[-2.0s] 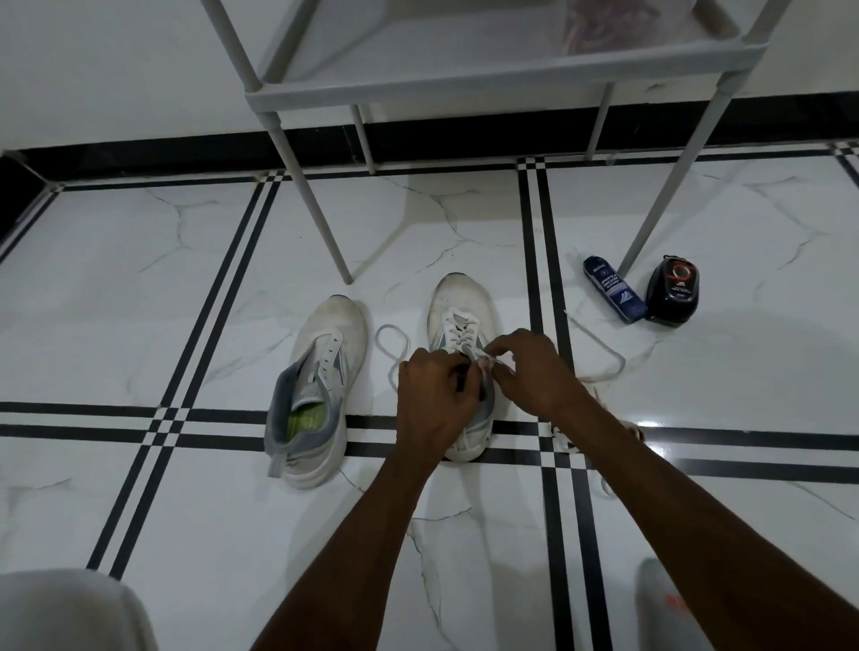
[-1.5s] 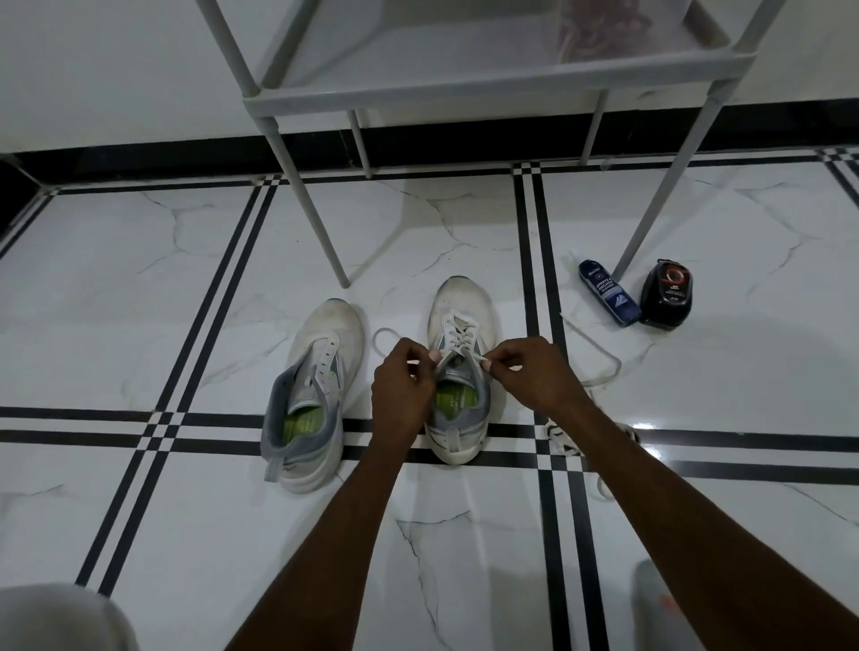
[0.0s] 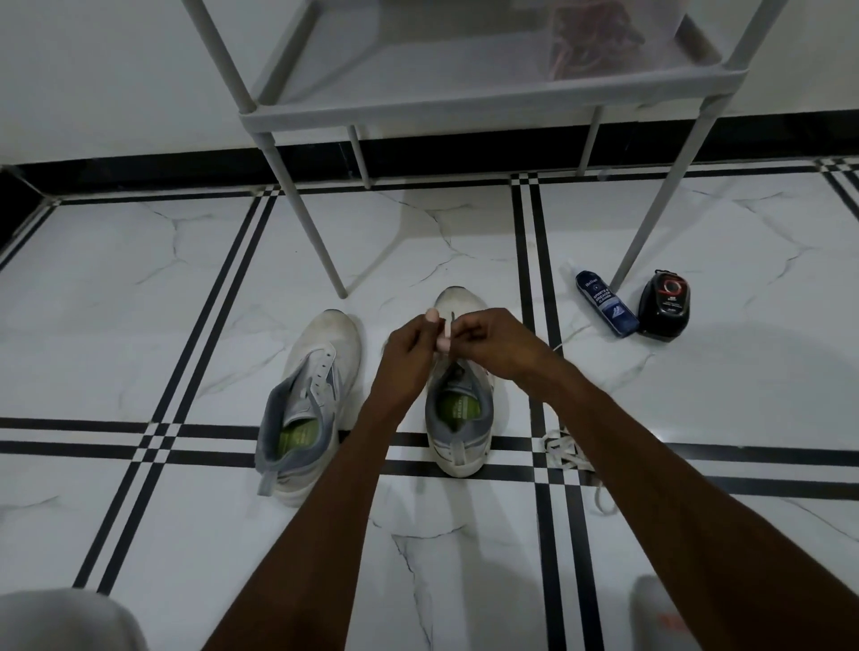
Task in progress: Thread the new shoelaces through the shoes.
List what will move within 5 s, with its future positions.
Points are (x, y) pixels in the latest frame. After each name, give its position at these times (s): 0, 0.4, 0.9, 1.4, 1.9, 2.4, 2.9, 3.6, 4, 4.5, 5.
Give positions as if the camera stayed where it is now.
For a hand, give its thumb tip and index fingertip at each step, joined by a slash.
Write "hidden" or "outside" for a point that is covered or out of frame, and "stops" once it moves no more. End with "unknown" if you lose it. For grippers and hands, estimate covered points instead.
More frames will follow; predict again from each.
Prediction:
white shoelace: (447, 333) (460, 348) (466, 341) (459, 339) (456, 344) (469, 349) (471, 350) (462, 335) (462, 268) (461, 172) (463, 160)
left hand: (434, 311)/(454, 334) (448, 331)/(459, 339) (464, 332)/(461, 345) (362, 274)/(374, 316) (440, 320)/(448, 356) (418, 363)/(431, 376) (443, 349)/(438, 361) (412, 278)/(434, 284) (416, 152)/(445, 165) outside outside
right hand: (438, 344)/(441, 347) (474, 353)/(476, 356) (471, 333)/(477, 332) (478, 347)/(485, 346) (458, 345)/(467, 341) (492, 360)/(491, 363) (493, 353)/(498, 363) (494, 256)/(472, 267) (499, 135)/(470, 156) outside outside

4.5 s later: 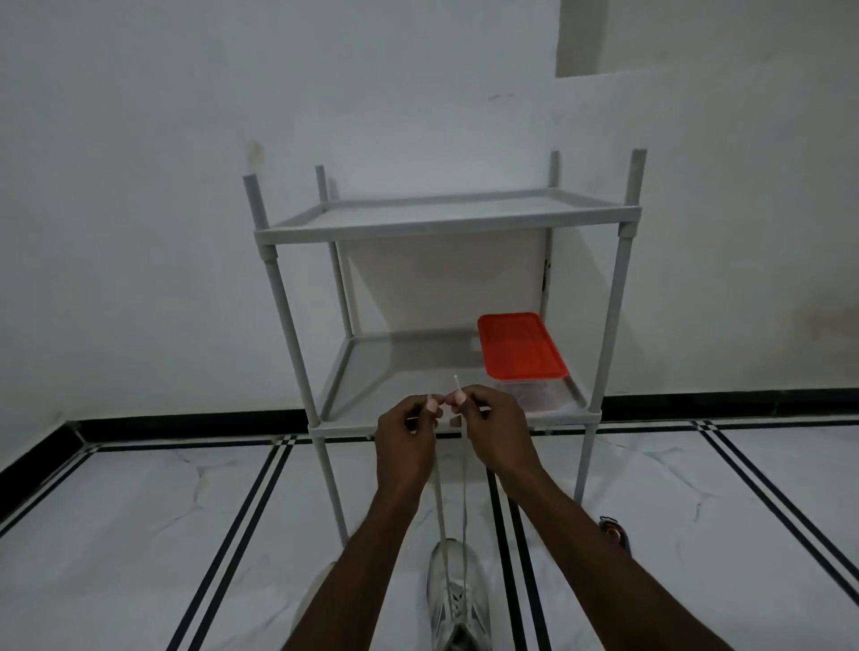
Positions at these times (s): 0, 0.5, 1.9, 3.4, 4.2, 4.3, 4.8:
white shoelace: (452, 497) (454, 496) (456, 606) (456, 602) (456, 614) stops
left hand: (432, 397)/(444, 397) (444, 395)/(448, 387) (438, 621)/(435, 608) (450, 587)/(458, 570) (447, 605)/(433, 582) (445, 598)/(437, 580) (436, 600)/(440, 599)
right hand: (461, 393)/(447, 399) (460, 392)/(452, 391) (471, 621)/(471, 622) (459, 588)/(467, 591) (466, 614)/(461, 607) (462, 607)/(463, 602) (472, 604)/(482, 598)

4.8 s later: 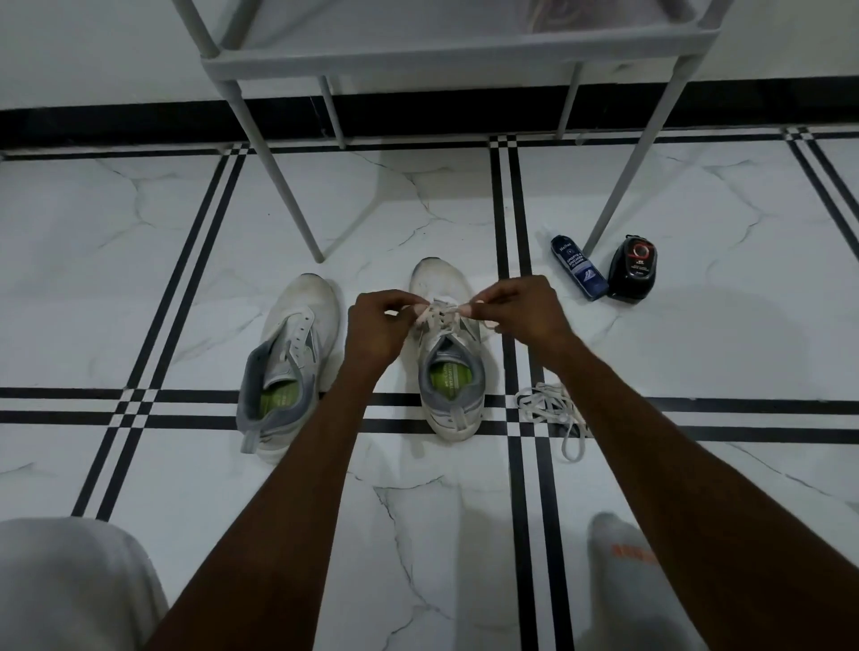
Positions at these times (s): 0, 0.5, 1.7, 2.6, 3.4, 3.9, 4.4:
white and grey sneaker: (447, 350) (447, 350) (447, 350) (460, 347) (510, 345) (526, 331) (526, 331)
white shoelace: (443, 317) (443, 328) (447, 332) (460, 329) (517, 324) (515, 312) (512, 299)
white shoelace: (553, 409) (553, 409) (553, 409) (553, 409) (615, 373) (478, 325) (378, 304)
left hand: (419, 307)/(424, 306) (386, 335)/(384, 346) (376, 345)/(375, 344) (434, 333)/(431, 336) (487, 328)/(485, 324) (461, 315)/(465, 305) (381, 317)/(386, 320)
right hand: (461, 309)/(474, 306) (499, 319)/(498, 332) (515, 321)/(515, 329) (479, 331)/(484, 334) (604, 354)/(603, 358) (492, 308)/(492, 303) (392, 300)/(394, 320)

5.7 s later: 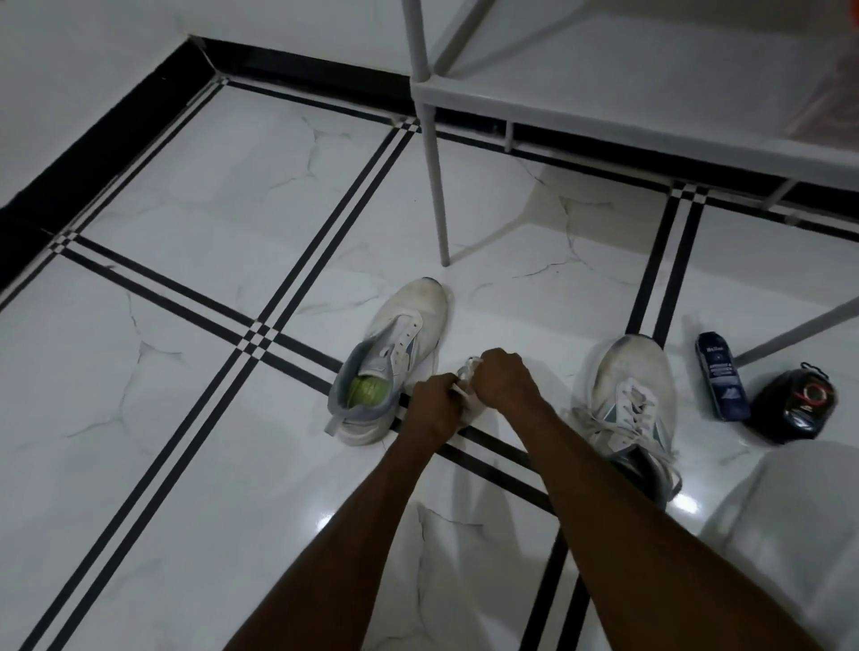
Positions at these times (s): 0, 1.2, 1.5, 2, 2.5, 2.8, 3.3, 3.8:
white shoelace: (467, 380) (437, 363) (426, 351) (432, 346) (460, 353) (468, 346) (450, 357) (447, 367)
left hand: (451, 397)/(456, 390) (427, 340)/(431, 332) (426, 328)/(433, 320) (426, 301)/(428, 312) (408, 302)/(409, 324) (393, 293)/(393, 323) (391, 301)/(392, 324) (382, 335)/(367, 324)
right hand: (473, 368)/(485, 369) (482, 325)/(485, 318) (434, 332)/(440, 336) (443, 314)/(441, 298) (457, 320)/(464, 280) (504, 309)/(489, 314) (439, 326)/(432, 317) (429, 325)/(430, 322)

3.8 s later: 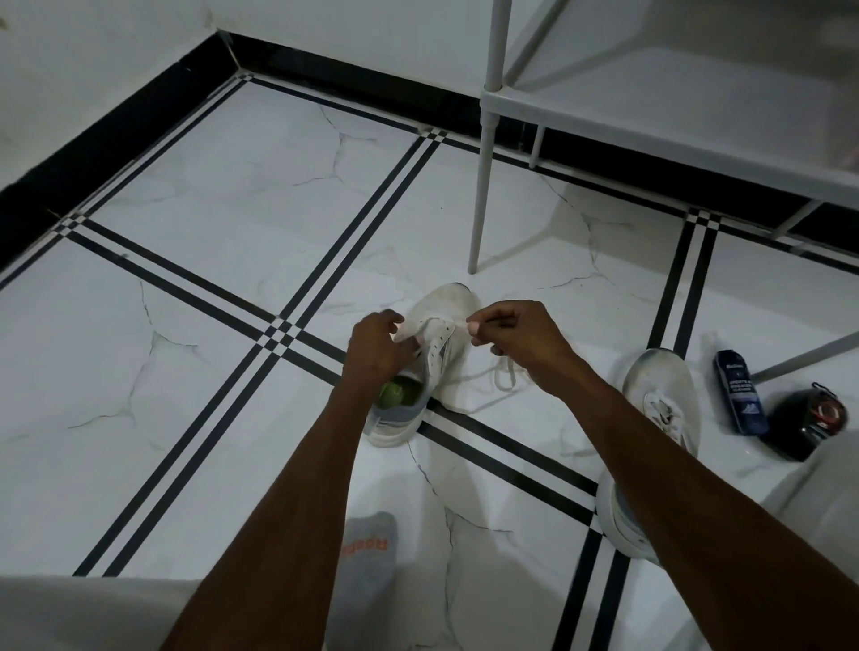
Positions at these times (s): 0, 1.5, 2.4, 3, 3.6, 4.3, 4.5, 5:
white and grey sneaker: (419, 362) (480, 411) stops
white shoelace: (501, 369) (542, 363) (539, 361) (539, 361) (537, 376) (441, 365) (437, 362) (532, 371)
left hand: (418, 336)/(400, 325) (449, 371)/(456, 366) (446, 363)/(451, 362) (456, 368)/(458, 368) (454, 367)/(453, 354) (394, 359)/(403, 347) (367, 347)/(370, 342) (456, 331)/(461, 332)
right hand: (473, 329)/(472, 326) (474, 363)/(476, 365) (481, 372)/(473, 372) (477, 372)/(471, 376) (474, 375)/(471, 378) (478, 375)/(470, 382) (474, 367)/(477, 372) (507, 327)/(519, 334)

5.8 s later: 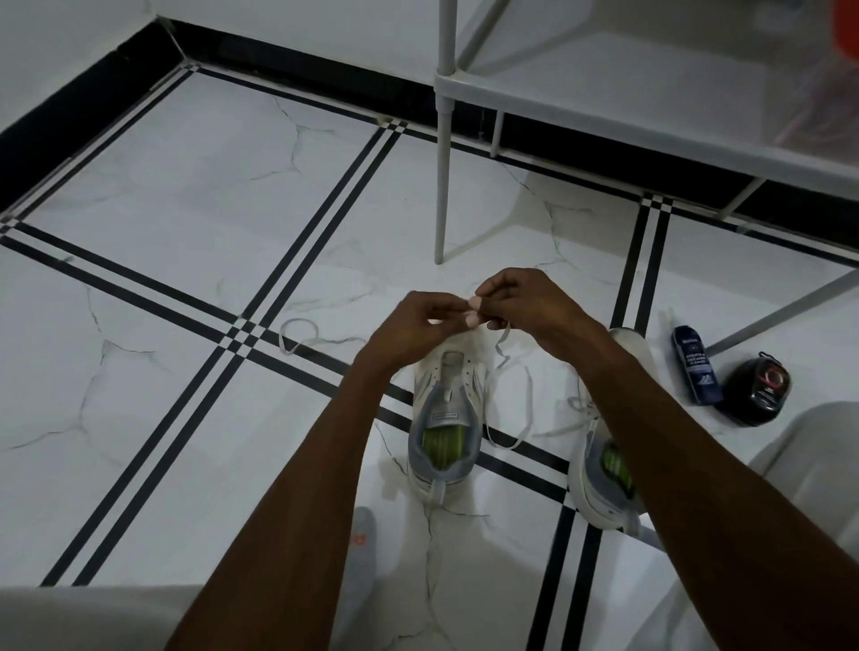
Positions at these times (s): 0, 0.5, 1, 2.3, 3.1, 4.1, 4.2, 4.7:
white shoelace: (502, 352) (428, 321) (432, 333) (361, 342) (359, 344) (353, 345) (352, 344) (366, 351)
left hand: (475, 324)/(476, 316) (377, 301)/(365, 283) (440, 313)/(435, 293) (463, 334)/(464, 321) (450, 359)/(451, 358) (452, 351)/(444, 345) (456, 344)/(450, 356) (457, 362)/(456, 364)
right hand: (474, 305)/(483, 300) (488, 306)/(489, 308) (474, 302)/(488, 305) (474, 332)/(475, 320) (474, 361)/(470, 362) (468, 359)/(468, 360) (467, 354)/(469, 356) (515, 317)/(523, 292)

